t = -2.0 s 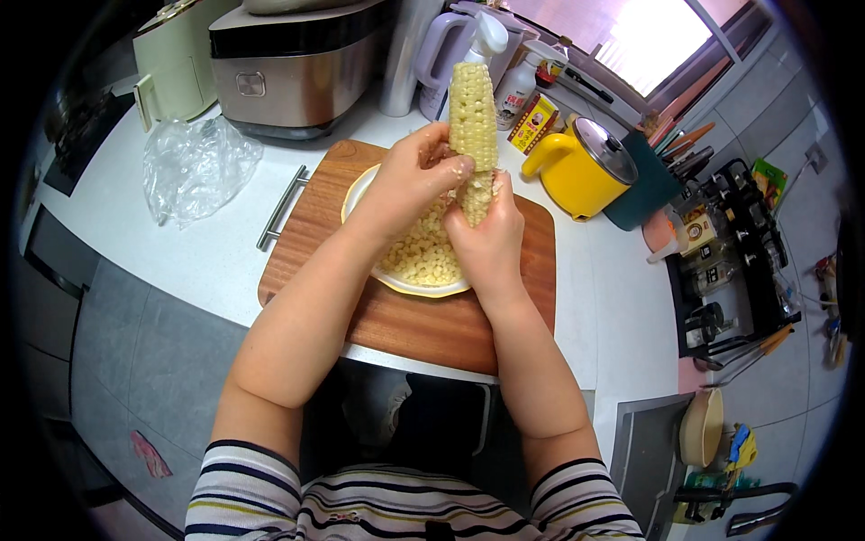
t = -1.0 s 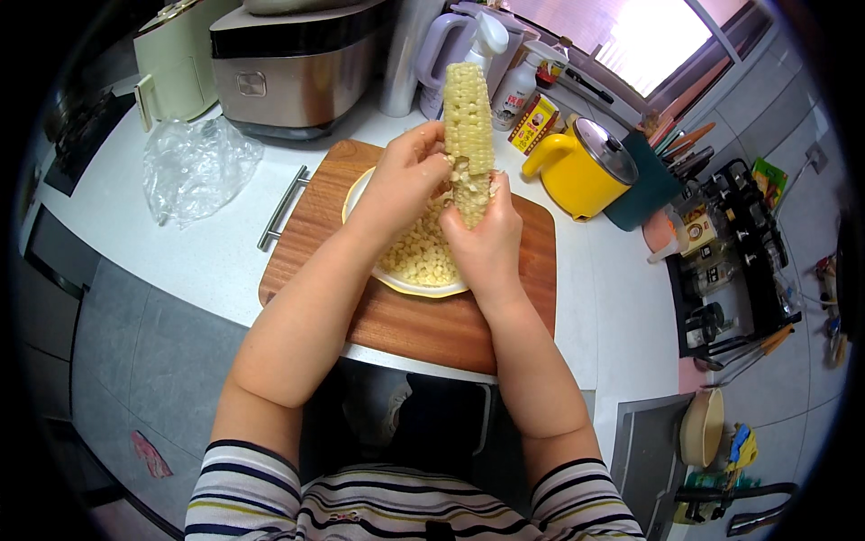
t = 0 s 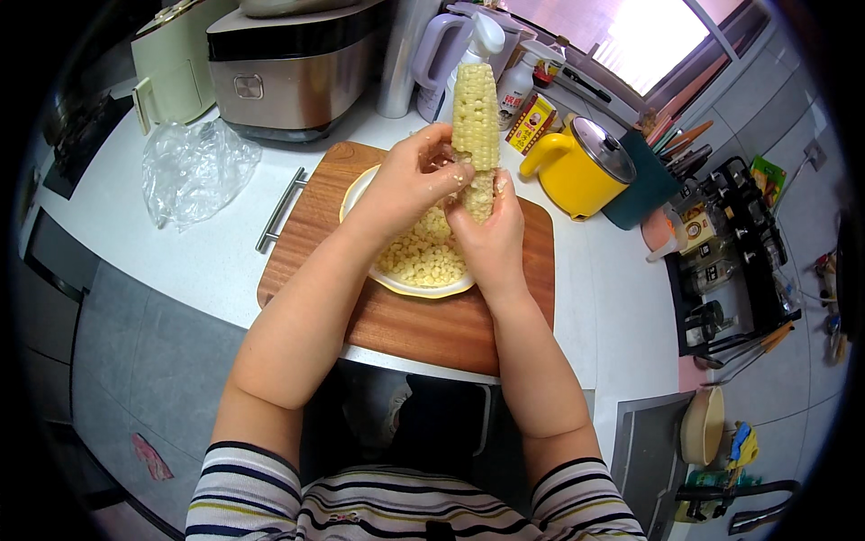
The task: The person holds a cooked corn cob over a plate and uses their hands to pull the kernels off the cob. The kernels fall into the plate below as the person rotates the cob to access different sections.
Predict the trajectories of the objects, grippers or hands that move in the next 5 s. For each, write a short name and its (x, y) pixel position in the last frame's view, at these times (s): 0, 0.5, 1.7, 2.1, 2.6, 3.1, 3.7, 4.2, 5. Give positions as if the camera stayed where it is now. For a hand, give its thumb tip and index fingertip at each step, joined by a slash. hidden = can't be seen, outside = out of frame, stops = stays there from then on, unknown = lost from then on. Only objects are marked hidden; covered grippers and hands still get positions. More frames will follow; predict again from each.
corn cob: (477, 146) (466, 149) (469, 148) (463, 151) (474, 150) (470, 149) (466, 151) stops
left hand: (473, 170)/(472, 138) (456, 169)/(467, 135) (450, 159)/(467, 136) (449, 165)/(465, 140) (453, 155)/(465, 136) (466, 169)/(468, 138) (456, 165)/(469, 139) stops
right hand: (451, 199)/(471, 171) (448, 198)/(469, 174) (445, 195)/(468, 175) (446, 203)/(465, 177) (444, 208)/(450, 170) (446, 200)/(468, 172) stops

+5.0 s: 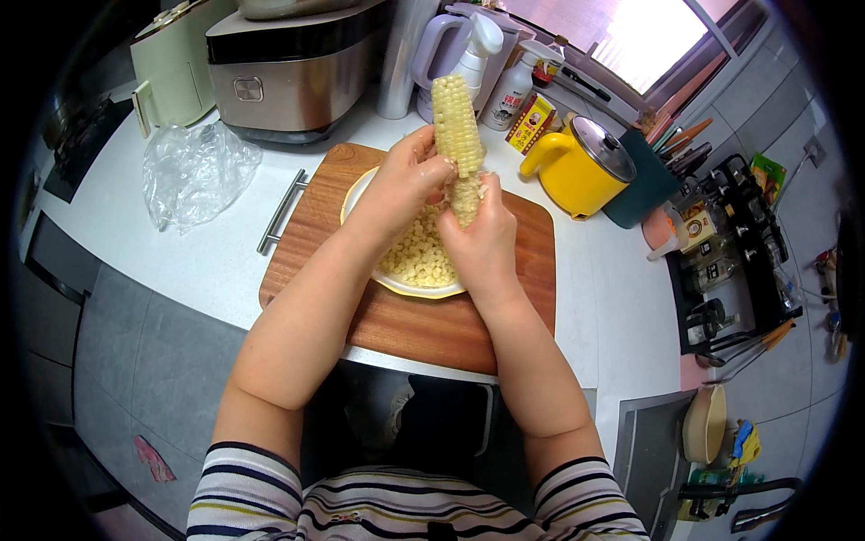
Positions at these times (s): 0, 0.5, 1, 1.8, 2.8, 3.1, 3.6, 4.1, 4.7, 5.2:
corn cob: (461, 153) (464, 153) (460, 153) (459, 151) (465, 152) (467, 151) (474, 149) (473, 150) (487, 147) (477, 150)
left hand: (455, 161)/(466, 139) (455, 159)/(466, 139) (448, 160)/(465, 131) (464, 162)/(464, 139) (465, 158)/(470, 137) (460, 158)/(466, 134) (475, 165)/(477, 136) (472, 161)/(475, 142) (451, 149)/(464, 139) (471, 165)/(468, 145)

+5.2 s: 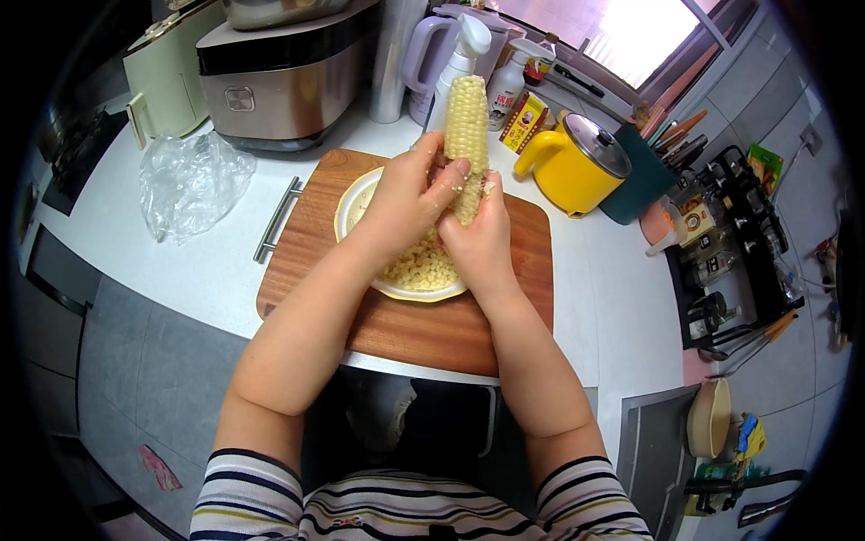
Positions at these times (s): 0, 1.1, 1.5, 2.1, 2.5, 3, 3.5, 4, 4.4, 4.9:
corn cob: (468, 151) (473, 152) (469, 153) (465, 154) (492, 156) (476, 156) (451, 152) stops
left hand: (462, 167)/(458, 147) (462, 170)/(461, 144) (441, 170)/(454, 147) (444, 171)/(457, 149) (428, 156)/(448, 149) (444, 155)/(454, 151) (440, 168)/(457, 158) (433, 162)/(455, 149) (430, 162)/(453, 153) (421, 161)/(443, 151)
right hand: (434, 204)/(460, 171) (440, 208)/(463, 171) (437, 207)/(460, 169) (439, 208)/(462, 170) (469, 190)/(479, 159) (449, 191)/(461, 153) (435, 206)/(474, 162) stops

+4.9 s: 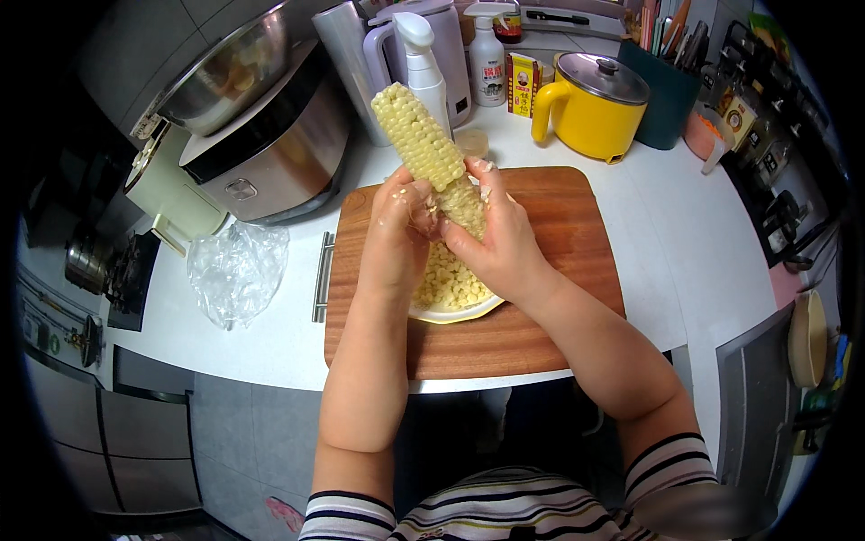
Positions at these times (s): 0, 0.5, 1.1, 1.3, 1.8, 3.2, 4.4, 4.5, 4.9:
corn cob: (438, 162) (444, 160) (443, 157) (451, 152) (454, 151) (438, 162) stops
left hand: (415, 184)/(438, 161) (434, 181)/(452, 155) (431, 171)/(445, 150) (437, 179)/(450, 156) (444, 170)/(452, 164) (423, 176)/(440, 167) (429, 179)/(442, 163) (429, 180)/(442, 163) (421, 185)/(438, 162)
right hand: (444, 224)/(466, 158) (452, 220)/(472, 156) (446, 221)/(468, 158) (450, 217)/(473, 154) (451, 205)/(474, 164) (448, 217)/(467, 171) (451, 224)/(465, 175) stops

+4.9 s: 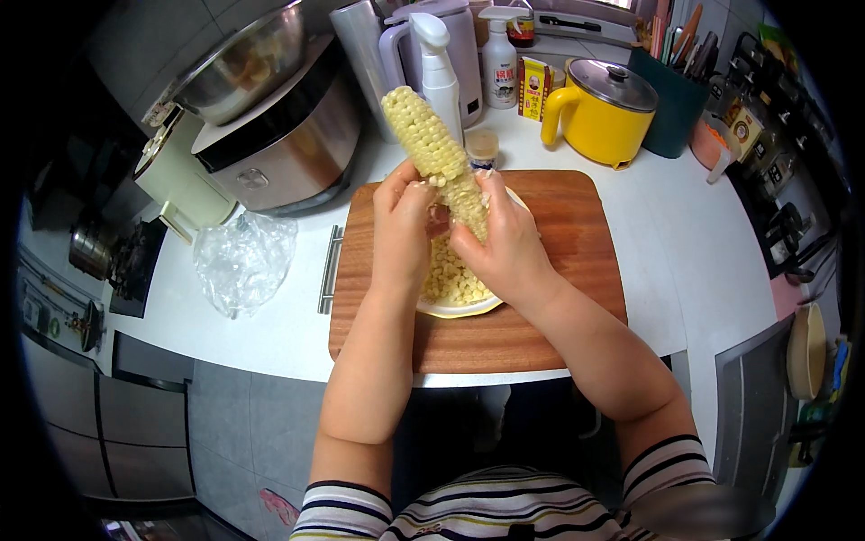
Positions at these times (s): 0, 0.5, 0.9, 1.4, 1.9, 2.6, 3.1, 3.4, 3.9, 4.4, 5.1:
corn cob: (443, 164) (443, 164) (440, 163) (451, 154) (444, 162) (450, 157) (457, 154) (456, 154) (462, 155) stops
left hand: (431, 181)/(449, 160) (439, 178)/(452, 159) (431, 177)/(447, 160) (444, 160)/(457, 161) (434, 182)/(450, 163) (431, 169)/(447, 166) (433, 173)/(445, 170) (433, 168)/(442, 168) (421, 170)/(441, 177) (426, 166)/(442, 159) (445, 170)/(446, 146)
right hand: (457, 224)/(474, 177) (456, 225)/(474, 177) (457, 224)/(471, 175) (463, 215)/(484, 164) (456, 226)/(472, 174) (454, 222)/(471, 173) (460, 219)/(472, 172) (461, 218)/(470, 171) (482, 197)/(467, 158) unknown

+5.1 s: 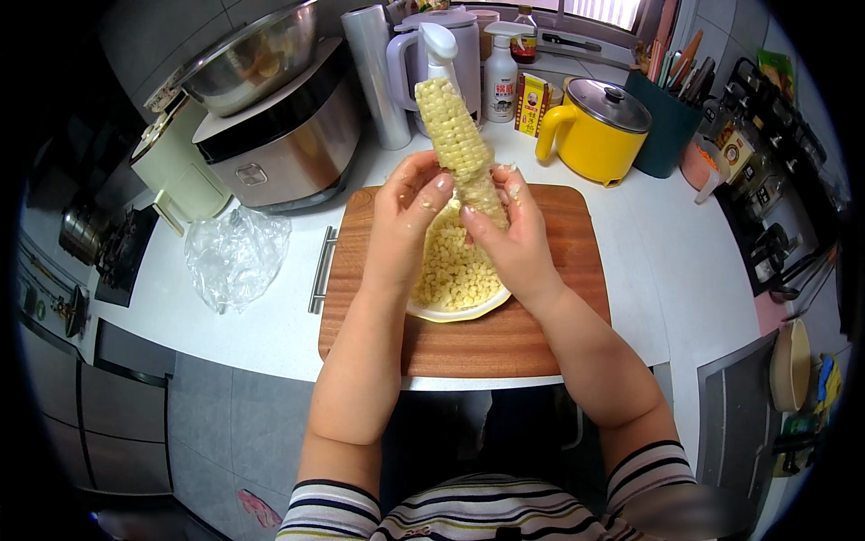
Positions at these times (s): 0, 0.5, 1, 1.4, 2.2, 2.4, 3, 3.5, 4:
corn cob: (465, 160) (449, 173) (457, 165) (458, 166) (454, 169) (448, 173) (461, 164) (448, 175) (456, 165)
right hand: (465, 212)/(476, 173) (452, 223)/(475, 183) (458, 218)/(480, 179) (458, 215)/(479, 179) (454, 223)/(476, 182) (451, 225)/(471, 185) (457, 217)/(478, 180) stops

